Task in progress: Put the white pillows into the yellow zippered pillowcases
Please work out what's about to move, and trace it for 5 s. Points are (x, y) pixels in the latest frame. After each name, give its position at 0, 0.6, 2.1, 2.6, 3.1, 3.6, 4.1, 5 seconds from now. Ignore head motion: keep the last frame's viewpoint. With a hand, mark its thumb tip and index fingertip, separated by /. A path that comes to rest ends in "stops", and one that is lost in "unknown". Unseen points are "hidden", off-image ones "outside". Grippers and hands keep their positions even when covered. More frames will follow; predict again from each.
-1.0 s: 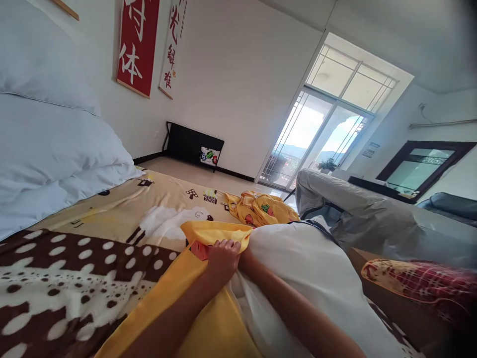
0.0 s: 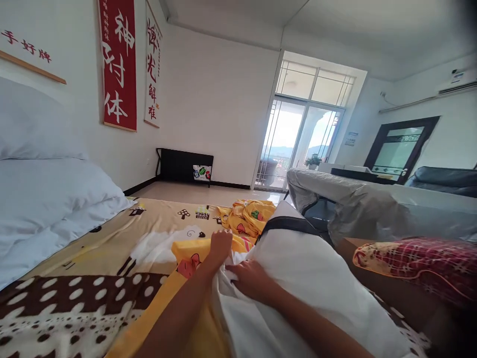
white pillow: (302, 283) (300, 306) (276, 268) (272, 260) (289, 268) (282, 266) stops
yellow zippered pillowcase: (190, 298) (191, 313) (197, 284) (200, 272) (212, 279) (218, 268) stops
left hand: (231, 238)/(230, 236) (216, 266)/(215, 257) (187, 265)/(187, 269) (180, 247)/(183, 245) (174, 245)/(175, 239) (179, 235)/(188, 226) unknown
right hand: (236, 281)/(228, 273) (253, 264)/(248, 249) (212, 252)/(212, 260) (221, 254)/(219, 246) (242, 244)/(239, 244) (191, 257)/(195, 255) (204, 249)/(205, 259) (195, 267)/(199, 279)

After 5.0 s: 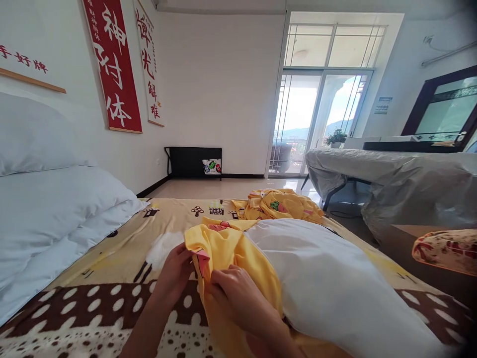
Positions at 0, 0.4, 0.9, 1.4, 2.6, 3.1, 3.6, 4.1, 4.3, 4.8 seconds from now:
yellow zippered pillowcase: (238, 278) (241, 293) (241, 293) (242, 291) (245, 283) (242, 293) (243, 294) (241, 294) stops
left hand: (200, 248)/(202, 245) (225, 265)/(231, 262) (222, 260)/(229, 259) (218, 269)/(210, 286) (214, 256)/(217, 262) (222, 259)/(218, 273) (219, 256)/(212, 274) (217, 262)/(210, 269) (222, 264)/(218, 277) (214, 258)/(213, 269)
right hand: (210, 281)/(216, 297) (231, 261)/(237, 276) (218, 266)/(230, 274) (231, 250)/(232, 257) (209, 279)/(213, 290) (224, 267)/(228, 284) (220, 264)/(223, 271) (220, 260)/(225, 270) (221, 262)/(225, 269) (223, 262)/(223, 271)

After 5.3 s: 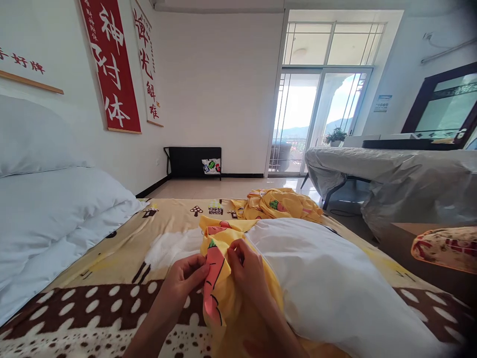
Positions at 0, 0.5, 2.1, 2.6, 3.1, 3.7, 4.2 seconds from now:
white pillow: (328, 281) (328, 281) (328, 281) (328, 281) (328, 281) (298, 284) (287, 289)
yellow zippered pillowcase: (238, 293) (239, 294) (224, 287) (216, 281) (211, 287) (204, 299) (210, 303)
left hand: (213, 267)/(212, 277) (209, 261)/(207, 271) (174, 242)/(174, 248) (167, 244)/(167, 244) unknown
right hand: (228, 250)/(229, 257) (231, 255)/(231, 259) (246, 244)/(246, 247) unknown

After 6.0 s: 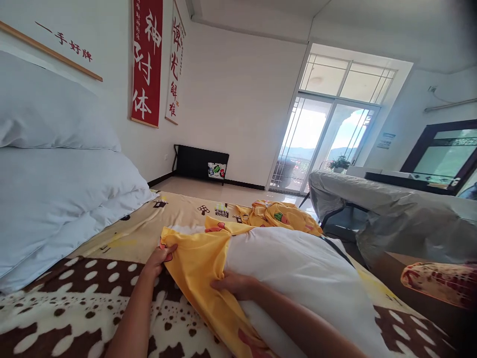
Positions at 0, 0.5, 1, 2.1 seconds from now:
yellow zippered pillowcase: (209, 278) (228, 282) (239, 281) (236, 278)
right hand: (211, 289)/(205, 287) (249, 250)/(251, 253) (253, 234)/(256, 231) (271, 330)/(271, 339)

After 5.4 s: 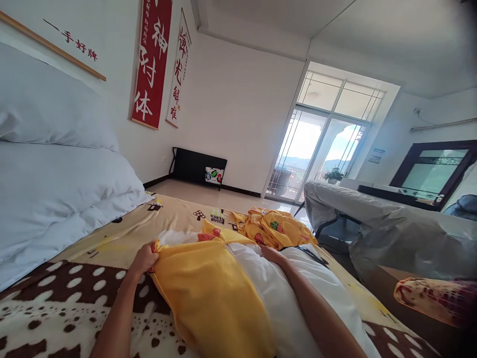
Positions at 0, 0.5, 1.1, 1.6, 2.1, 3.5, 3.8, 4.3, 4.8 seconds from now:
white pillow: hidden (301, 294) (342, 298) (346, 302) (325, 288) (375, 322) (380, 328) (373, 329) (350, 307)
yellow zippered pillowcase: (212, 293) (209, 286) (236, 261) (240, 267) (240, 256) (257, 291) (258, 296) (250, 296) (274, 279)
left hand: (157, 257)/(161, 250) (158, 260)/(160, 258) (189, 241)/(184, 218) (208, 257)/(208, 244) (216, 249)/(213, 250) (235, 280)/(240, 251) (239, 293)/(233, 294) (230, 278)/(227, 277) unknown

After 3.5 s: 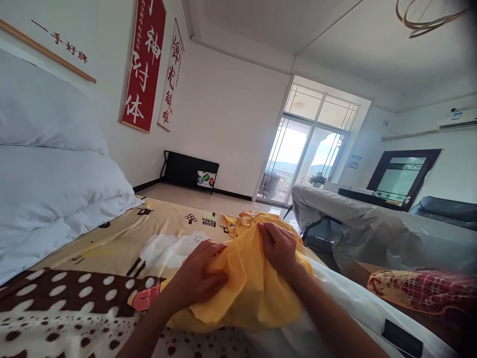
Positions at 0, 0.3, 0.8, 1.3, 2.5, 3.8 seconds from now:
white pillow: (339, 303) (342, 307) (339, 310) (323, 293) stops
yellow zippered pillowcase: (242, 283) (243, 287) (236, 289) (257, 272) (248, 265) (251, 266)
left hand: (223, 275)/(228, 249) (226, 286)/(221, 287) (218, 273)/(216, 273) unknown
right hand: (261, 227)/(260, 237) (254, 241)/(253, 249) (248, 230)/(251, 242) (225, 268)/(220, 266) (223, 276)/(218, 268) (228, 267)/(225, 260)

